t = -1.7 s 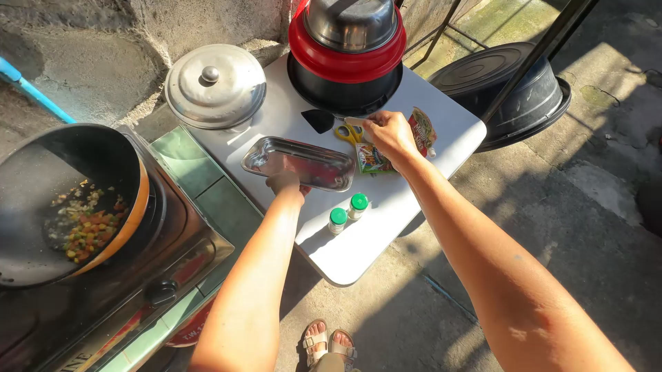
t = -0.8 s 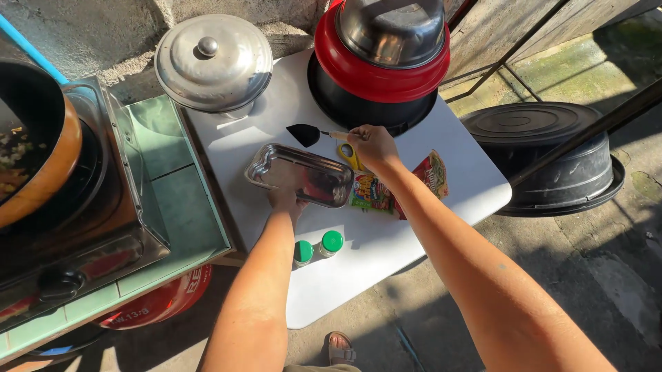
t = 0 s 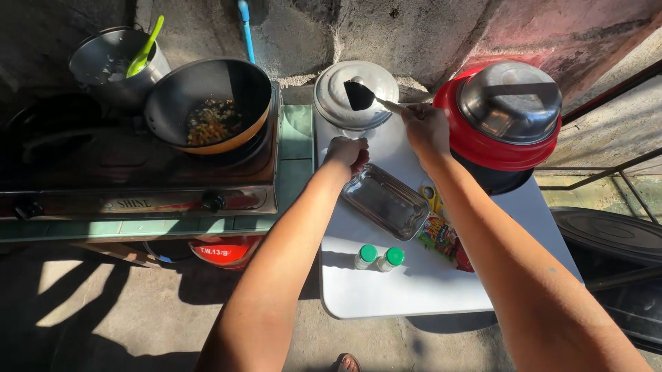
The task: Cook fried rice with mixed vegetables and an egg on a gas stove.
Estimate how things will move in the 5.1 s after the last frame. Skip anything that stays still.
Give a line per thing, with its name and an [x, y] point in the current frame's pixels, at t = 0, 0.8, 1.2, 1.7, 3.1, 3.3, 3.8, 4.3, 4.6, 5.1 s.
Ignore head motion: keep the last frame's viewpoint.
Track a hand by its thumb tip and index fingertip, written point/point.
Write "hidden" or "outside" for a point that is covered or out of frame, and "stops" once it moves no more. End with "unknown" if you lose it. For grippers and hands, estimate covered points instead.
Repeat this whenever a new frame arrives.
black spatula with light handle: [376, 101] [187, 102] [200, 120] [208, 84] [150, 92] [149, 100] [208, 87] [169, 105] [197, 84] [210, 77]
orange wok with dark interior: [209, 105] [209, 105] [231, 104] [239, 111] [221, 102] [229, 103] [231, 103] [235, 105] [229, 102] [229, 105]
left hand: [366, 141]/[366, 146] [184, 92]/[175, 80] [137, 128]/[135, 116] [132, 135]/[127, 117] [126, 131]/[130, 126] [136, 133]/[138, 128] [136, 133]/[137, 127] [132, 134]/[135, 136] [124, 132]/[129, 135] [130, 135]/[129, 132]
right hand: [404, 111]/[404, 117] [206, 100]/[215, 95] [207, 109]/[214, 110] [219, 85]/[227, 87] [157, 85]/[170, 91] [157, 92]/[170, 96] [213, 99]/[222, 100] [171, 85]/[175, 85] [209, 91]/[214, 87] [214, 77]/[225, 81]

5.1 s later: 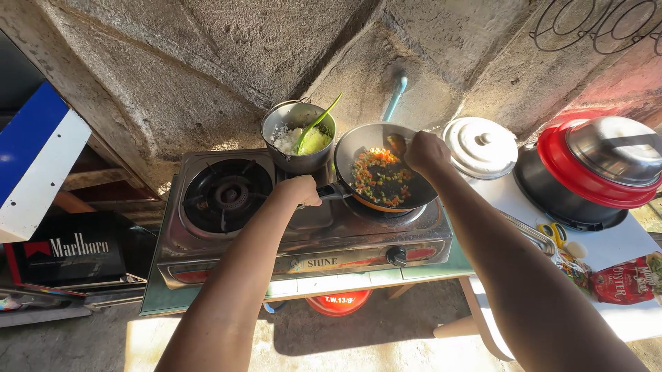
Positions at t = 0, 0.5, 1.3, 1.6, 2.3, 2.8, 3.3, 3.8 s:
black spatula with light handle: [401, 148] [376, 166] [400, 178] [394, 160] [388, 171] [405, 146] [411, 156] [394, 166]
left hand: [313, 203]/[306, 201] [312, 202]/[306, 203] [307, 199]/[304, 193] [306, 198]/[303, 194] [305, 195]/[305, 193] [303, 194]/[306, 193] [313, 195]/[306, 193] [309, 195]/[307, 192]
right hand: [410, 148]/[415, 150] [401, 160]/[388, 154] [426, 164]/[414, 159] [410, 166]/[404, 158] [414, 158]/[402, 152] [420, 151]/[414, 144] [427, 161]/[428, 159] [407, 165]/[404, 163]

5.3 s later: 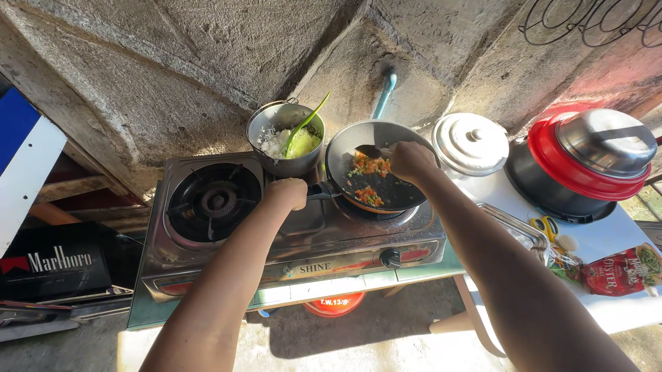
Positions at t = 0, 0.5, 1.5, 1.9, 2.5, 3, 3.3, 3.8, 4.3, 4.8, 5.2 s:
black spatula with light handle: [378, 151] [384, 164] [409, 154] [393, 150] [384, 184] [401, 154] [397, 149] [367, 177] [405, 159] [390, 161] [367, 156]
left hand: [289, 202]/[294, 202] [298, 196]/[302, 193] [308, 189]/[308, 182] [311, 186]/[312, 180] [313, 192]/[310, 183] [319, 182]/[319, 180] [317, 181]/[318, 180] [319, 180]/[319, 178] [323, 179]/[325, 177] stops
right hand: [395, 160]/[394, 158] [395, 165]/[399, 164] [416, 154]/[422, 160] [394, 150]/[400, 156] [389, 173]/[395, 165] [409, 154]/[414, 157] [402, 146]/[407, 153] [380, 162]/[379, 162] [421, 155]/[426, 160] [399, 163]/[404, 160] [384, 154]/[393, 162]

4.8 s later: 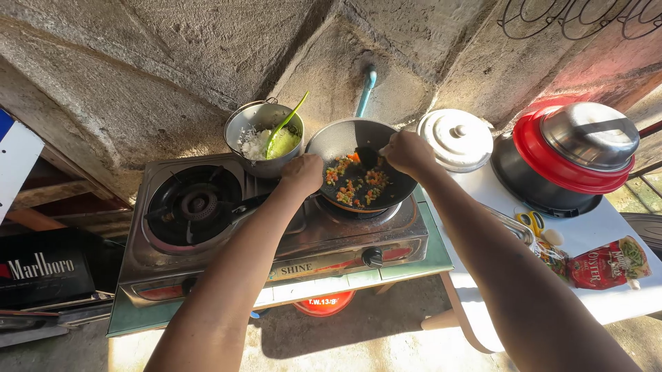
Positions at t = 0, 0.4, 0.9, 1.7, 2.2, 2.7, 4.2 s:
black spatula with light handle: [375, 155] [353, 150] [392, 146] [371, 154] [372, 152] [338, 162] [370, 182]
left hand: [311, 174]/[312, 170] [314, 173]/[315, 172] [323, 172]/[324, 169] [304, 177]/[305, 176] [306, 180]/[306, 177] [300, 179]/[300, 177] [302, 187]/[304, 182]
right hand: [384, 157]/[389, 153] [370, 147]/[379, 156] [404, 145]/[408, 148] [391, 147]/[389, 150] [390, 152]/[386, 152] [357, 152]/[363, 159] [384, 156]/[377, 158]

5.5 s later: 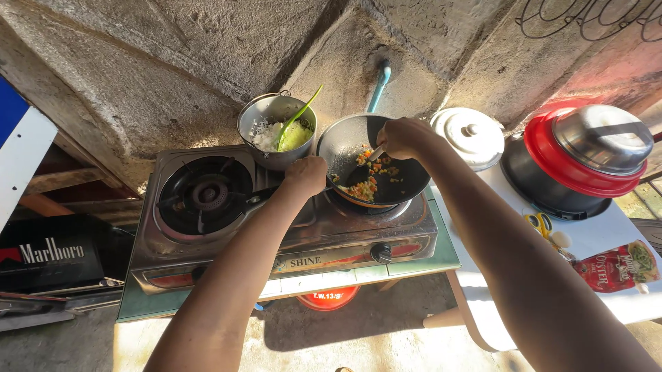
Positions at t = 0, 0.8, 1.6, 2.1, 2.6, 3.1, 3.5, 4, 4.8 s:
black spatula with light handle: [366, 164] [380, 142] [381, 168] [408, 144] [369, 166] [404, 153] [438, 150] [565, 177] [573, 203]
left hand: [314, 175]/[316, 175] [318, 174]/[320, 173] [328, 173]/[330, 172] [334, 172]/[336, 170] [337, 171]/[334, 167] [364, 167]/[363, 167] [424, 170]/[418, 173] [512, 209]/[502, 210] [523, 228]/[524, 224]
right hand: [387, 147]/[376, 144] [390, 146]/[394, 147] [400, 144]/[392, 142] [420, 149]/[423, 149] [380, 162]/[391, 162] [427, 156]/[425, 159] [468, 156]/[461, 168] [603, 213]/[597, 214] [590, 239]/[584, 239]

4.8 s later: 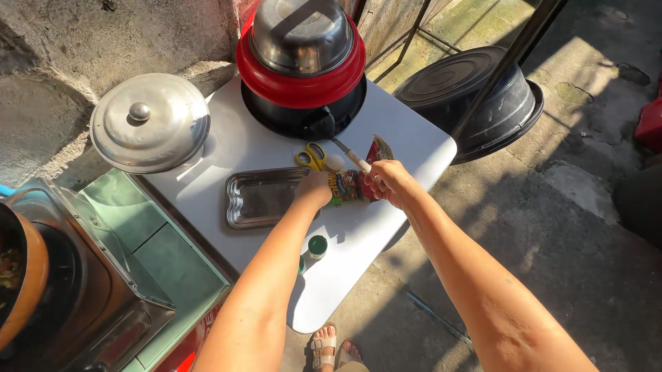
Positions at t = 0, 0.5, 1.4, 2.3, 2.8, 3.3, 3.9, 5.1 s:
black spatula with light handle: [337, 142] [323, 124] [295, 104] outside outside outside outside outside
white egg: [334, 163] [333, 156] [313, 147] outside outside outside outside outside
left hand: [321, 189]/[324, 180] [328, 174]/[331, 152] [316, 143]/[314, 143] outside/[20, 259] outside outside outside outside
right hand: [371, 174]/[367, 176] [350, 149]/[352, 156] [331, 135]/[329, 137] [54, 284]/[83, 277] outside outside outside outside

